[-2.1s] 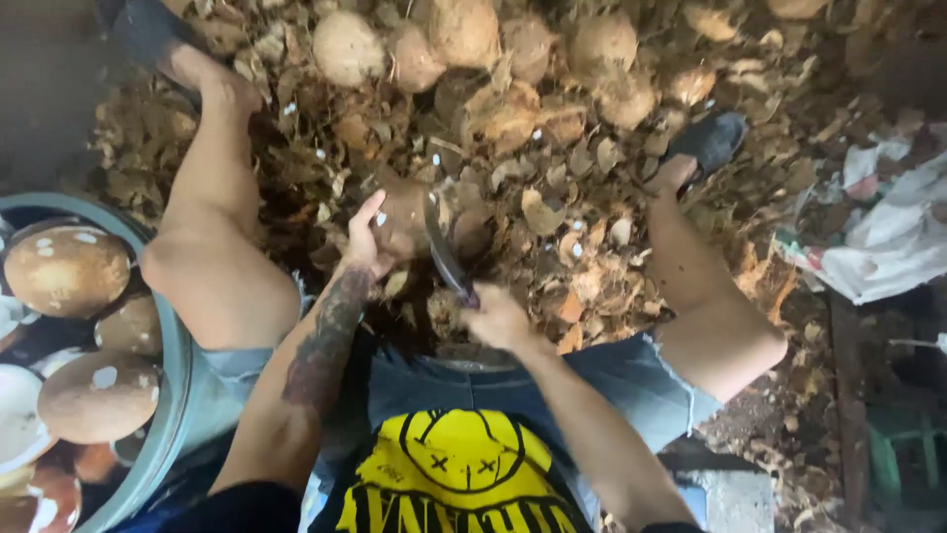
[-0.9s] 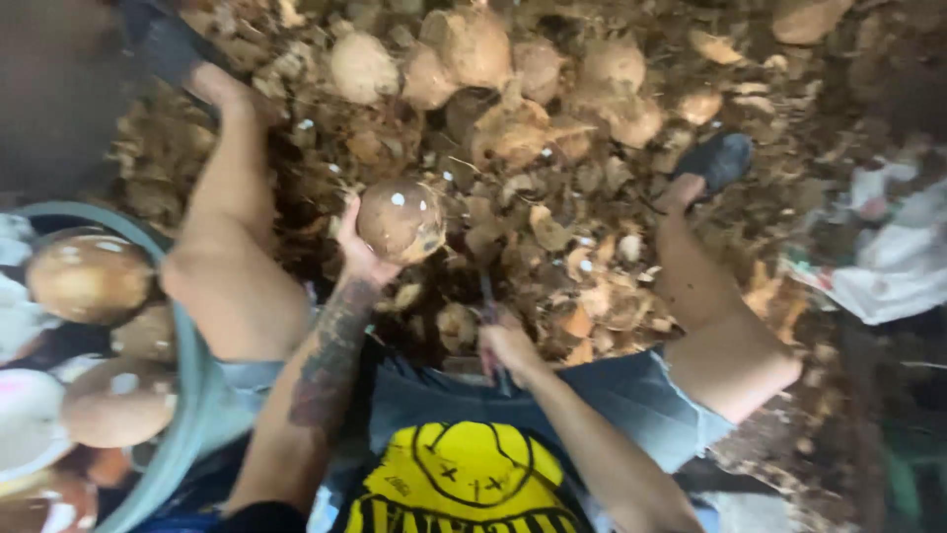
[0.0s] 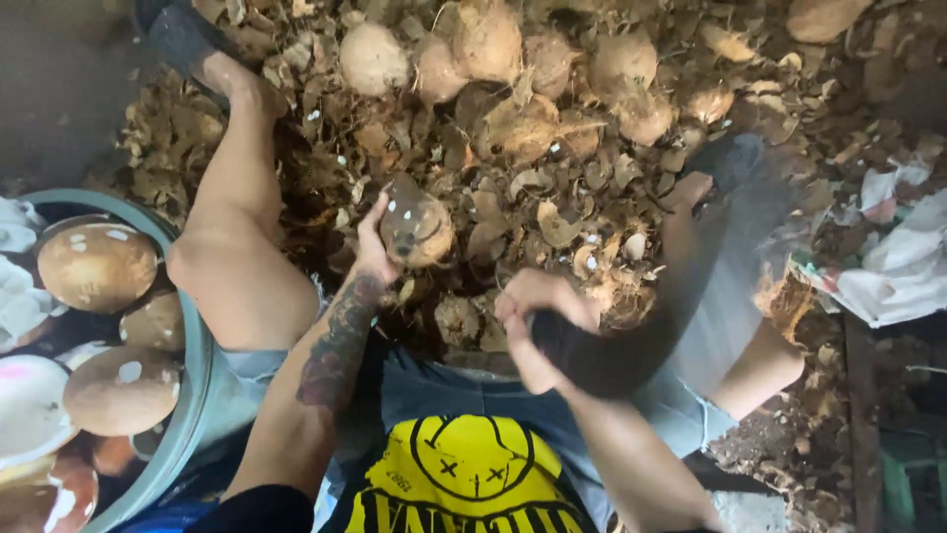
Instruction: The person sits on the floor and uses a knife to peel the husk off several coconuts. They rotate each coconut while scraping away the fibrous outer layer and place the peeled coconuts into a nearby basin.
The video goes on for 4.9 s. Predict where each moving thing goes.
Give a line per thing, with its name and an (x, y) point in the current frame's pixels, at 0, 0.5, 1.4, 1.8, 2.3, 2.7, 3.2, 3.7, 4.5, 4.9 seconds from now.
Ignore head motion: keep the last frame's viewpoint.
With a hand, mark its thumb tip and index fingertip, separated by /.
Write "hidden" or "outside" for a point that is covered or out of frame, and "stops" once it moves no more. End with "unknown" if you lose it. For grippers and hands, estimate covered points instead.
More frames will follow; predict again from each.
curved knife: (673, 326) (525, 269) (476, 270) (682, 319) (578, 242) (503, 269) (493, 282) (464, 264) (512, 253) (494, 282)
left hand: (387, 193)/(415, 201) (384, 189)/(417, 195) (404, 195)/(422, 204) (408, 195)/(424, 211) (396, 198)/(420, 208) (376, 189)/(412, 194) (395, 188)/(413, 201) (391, 188)/(416, 197) stops
right hand: (505, 315)/(510, 317) (500, 320)/(498, 341) (483, 327)/(490, 323) (520, 315)/(521, 321) (513, 308)/(508, 321) (499, 331)/(500, 341) (488, 332)/(487, 333) (486, 318)/(497, 321) (507, 313)/(507, 330) (487, 333)/(485, 333)

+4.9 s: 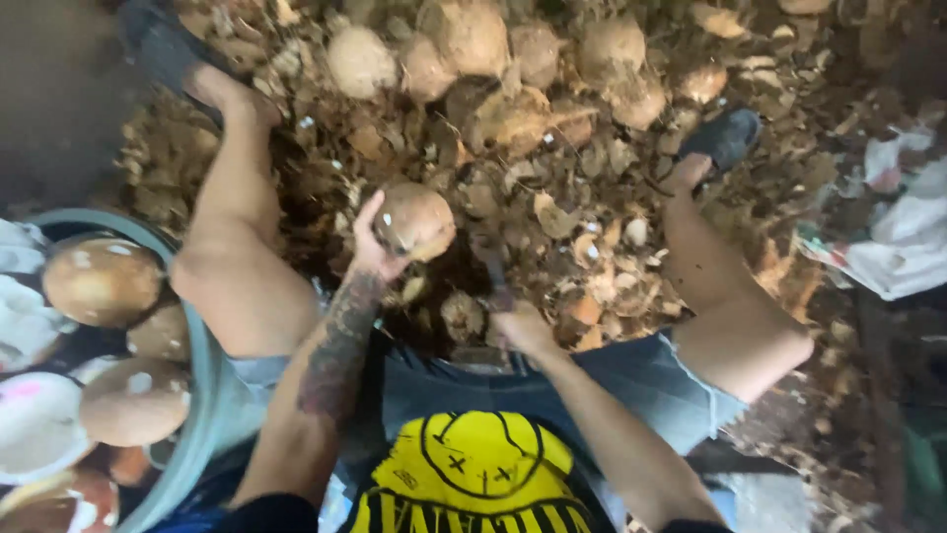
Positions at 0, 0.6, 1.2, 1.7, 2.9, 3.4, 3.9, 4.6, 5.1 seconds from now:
curved knife: (496, 274) (505, 286) (513, 279) (486, 275) (525, 269) (476, 275) (531, 220) (477, 295) (523, 223)
brown coconut with white nicks: (414, 222) (419, 222) (419, 228) (426, 239) (413, 226) (413, 216) (432, 230) (432, 229) (434, 236)
left hand: (382, 188)/(409, 192) (390, 198)/(410, 192) (395, 198)/(416, 200) (425, 213)/(426, 200) (392, 195)/(407, 197) (380, 182)/(409, 190) (397, 189)/(428, 194) (403, 194)/(431, 208) (409, 200)/(436, 212)
right hand: (492, 325)/(489, 326) (500, 330)/(505, 339) (511, 323)/(513, 333) (515, 331)/(516, 338) (487, 317)/(484, 317) (468, 322)/(469, 307) (498, 285)/(503, 293) (483, 318)/(490, 305) (507, 274)/(526, 257)

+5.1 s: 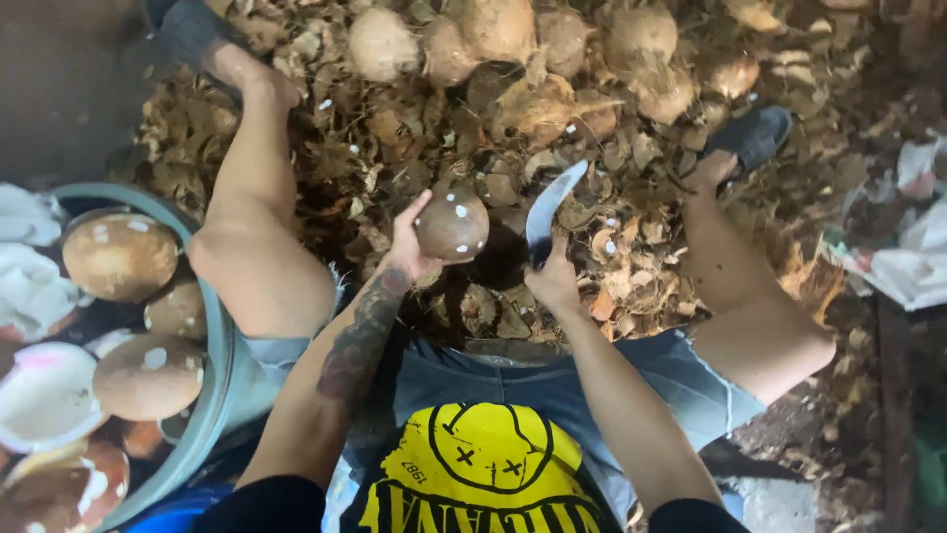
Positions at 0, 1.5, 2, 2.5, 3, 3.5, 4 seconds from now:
brown coconut with white nicks: (451, 225) (72, 318) (87, 330) stops
pale fibrous coconut: (382, 44) (382, 44) (382, 44) (382, 44) (382, 44) (396, 99) (487, 274)
left hand: (429, 187)/(455, 201) outside outside/(2, 319) (425, 193)/(416, 176) (390, 113)/(394, 39) (414, 95)/(364, 64) (489, 281)/(506, 245)
right hand: (524, 267)/(544, 250) (104, 333)/(67, 265) (130, 313)/(106, 273) (566, 192)/(579, 197) (613, 235)/(607, 221) (579, 237)/(576, 224) (503, 181)/(489, 218)

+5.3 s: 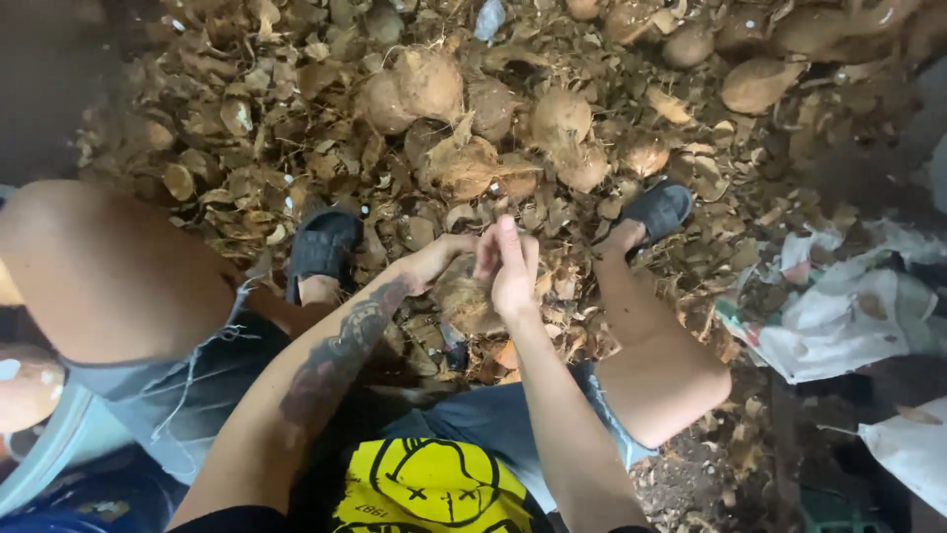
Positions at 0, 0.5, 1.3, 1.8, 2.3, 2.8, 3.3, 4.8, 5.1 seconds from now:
curved knife: (454, 346) (454, 346) (454, 346) (454, 346) (454, 346) (458, 277) (465, 293) (526, 440) (420, 296)
pale fibrous coconut: (471, 293) (445, 286) (447, 252) (440, 261) (404, 224) (387, 205) (382, 235) (381, 241) (392, 248)
strip of husk fibers: hidden hidden hidden (573, 194) (666, 293) stops
left hand: (487, 249)/(490, 260) (472, 250)/(490, 257) (438, 211)/(453, 248) (439, 243)/(469, 253) (381, 168)/(417, 185) (373, 178)/(402, 187) (362, 197)/(387, 213) (366, 207)/(393, 217) (379, 213)/(391, 214)
right hand: (507, 215)/(475, 261) (604, 230)/(559, 254) (523, 224)/(477, 257) (689, 187)/(643, 220) (691, 319)/(702, 308) (424, 330)/(464, 314) (461, 296)/(464, 295) (406, 360)/(403, 360) (409, 365)/(408, 389)

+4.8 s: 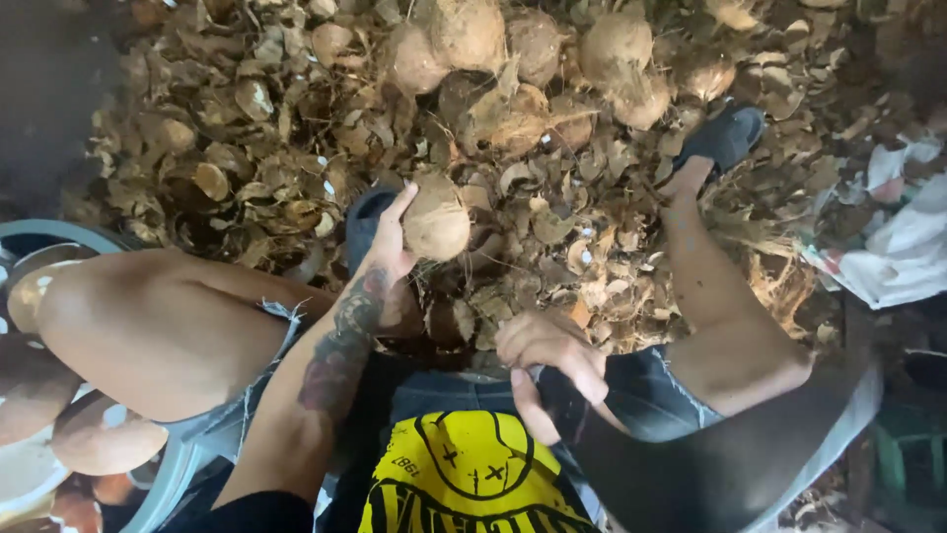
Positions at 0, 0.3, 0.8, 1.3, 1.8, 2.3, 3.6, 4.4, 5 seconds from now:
curved knife: hidden (501, 283) (509, 288) (585, 425) (813, 438) hidden (655, 452) (562, 276) (607, 287)
left hand: (415, 185)/(441, 190) (430, 190)/(438, 187) (410, 180)/(436, 184) (403, 184)/(432, 189) (396, 195)/(420, 191) (400, 195)/(416, 188) (406, 189)/(431, 190) (389, 189)/(416, 189) (356, 178)/(409, 168)
right hand: (519, 365)/(519, 367) (490, 348)/(494, 373) (492, 331)/(492, 341) (482, 304)/(477, 295) (525, 343)/(526, 348) (524, 337)/(518, 347) (497, 332)/(499, 342) (509, 335)/(514, 367) (511, 325)/(504, 343)

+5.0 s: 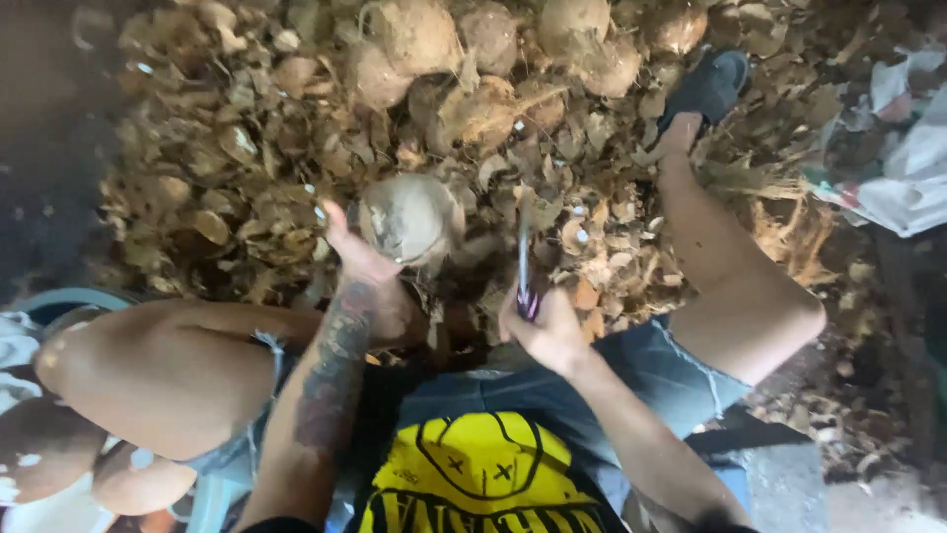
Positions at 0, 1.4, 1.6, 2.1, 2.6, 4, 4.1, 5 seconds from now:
curved knife: (525, 259) (743, 410) (500, 278) (480, 262) (545, 319) (520, 257) (537, 251) (492, 265)
pale fibrous coconut: (407, 219) (427, 216) (430, 212) (413, 217) (415, 220) (421, 216) (425, 216) (432, 222)
left hand: (333, 196)/(386, 177) (420, 204)/(416, 188) (418, 213)/(415, 169) (382, 189)/(409, 191) (377, 187)/(407, 186) (388, 179)/(411, 172) (383, 187)/(411, 185) (426, 210)/(421, 179)
right hand: (506, 313)/(502, 332) (519, 332)/(529, 342) (498, 323)/(501, 329) (498, 321)/(506, 334) (505, 310)/(509, 329) (511, 312)/(511, 337) (521, 305)/(517, 328) (492, 316)/(503, 348)

